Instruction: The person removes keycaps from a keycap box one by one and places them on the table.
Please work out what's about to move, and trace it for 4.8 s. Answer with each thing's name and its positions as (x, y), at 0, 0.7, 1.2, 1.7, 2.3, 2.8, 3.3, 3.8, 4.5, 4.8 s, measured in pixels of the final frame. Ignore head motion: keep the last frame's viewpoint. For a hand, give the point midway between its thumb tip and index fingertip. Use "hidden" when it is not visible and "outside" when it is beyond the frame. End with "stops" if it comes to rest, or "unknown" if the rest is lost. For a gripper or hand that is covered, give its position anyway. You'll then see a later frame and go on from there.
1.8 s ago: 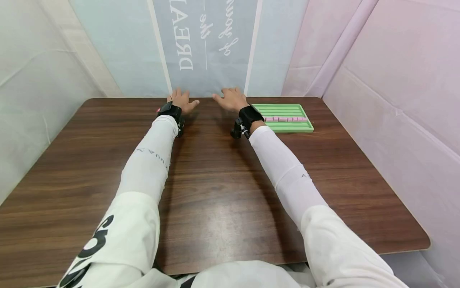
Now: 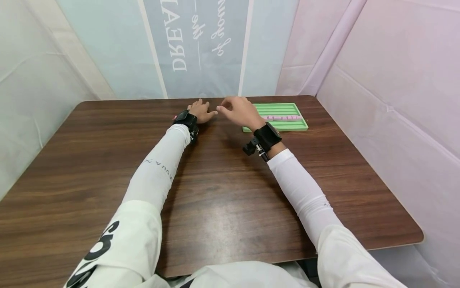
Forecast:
left hand: (214, 105) (233, 112) (241, 112) (244, 114) stops
right hand: (221, 107) (236, 111) (254, 114) (271, 115) (291, 115) (308, 116) (311, 119) (309, 119) (306, 119) (304, 119)

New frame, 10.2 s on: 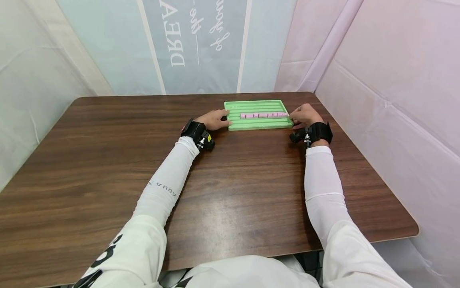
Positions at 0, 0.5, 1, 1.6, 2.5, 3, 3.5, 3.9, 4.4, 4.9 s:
green grooved keycap tray: (258, 115) (256, 115) (255, 115) (254, 115) (252, 116) (252, 116) (252, 116) (250, 116) (248, 117) (246, 118)
left hand: (234, 116) (233, 117) (231, 120) (230, 119) (229, 118) (228, 118) (227, 118) (227, 120) (224, 121) (222, 122)
right hand: (294, 119) (294, 119) (292, 118) (291, 117) (289, 118) (288, 115) (287, 115) (286, 116) stops

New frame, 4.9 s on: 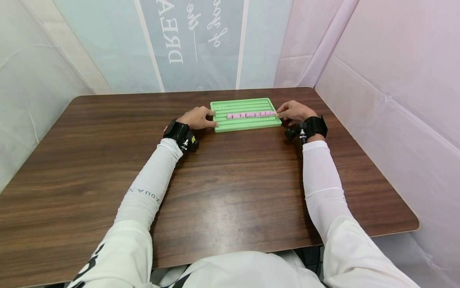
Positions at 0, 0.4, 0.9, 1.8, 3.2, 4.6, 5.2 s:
green grooved keycap tray: (244, 114) (243, 115) (240, 116) (238, 116) (236, 117) (229, 119) (230, 120)
left hand: (220, 119) (218, 119) (215, 121) (211, 126) (210, 123) (203, 126) (203, 126)
right hand: (281, 113) (279, 114) (276, 115) (274, 116) (273, 117) (266, 120) (267, 121)

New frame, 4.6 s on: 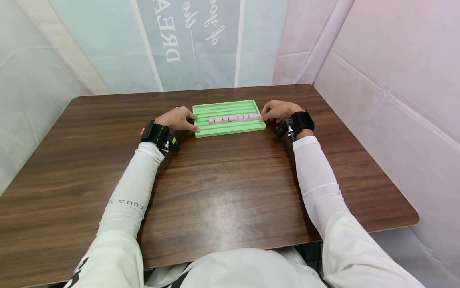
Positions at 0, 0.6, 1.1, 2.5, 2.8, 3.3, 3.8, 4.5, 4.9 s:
left hand: (201, 124) (201, 125) (201, 125) (199, 128) (199, 129) (198, 131) (198, 131) (193, 120) (188, 120)

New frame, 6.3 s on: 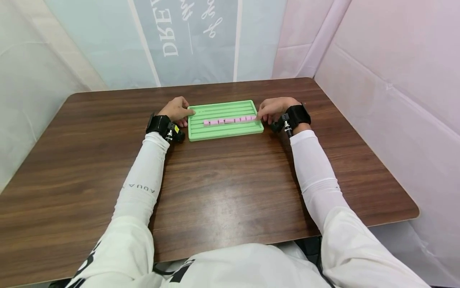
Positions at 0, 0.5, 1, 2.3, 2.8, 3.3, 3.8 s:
small pink keycap: (254, 118) (254, 118) (254, 118) (251, 116) (251, 113) (253, 111) (240, 107)
right hand: (262, 117) (263, 117) (261, 114) (255, 117) (256, 114) (258, 111) (246, 105)

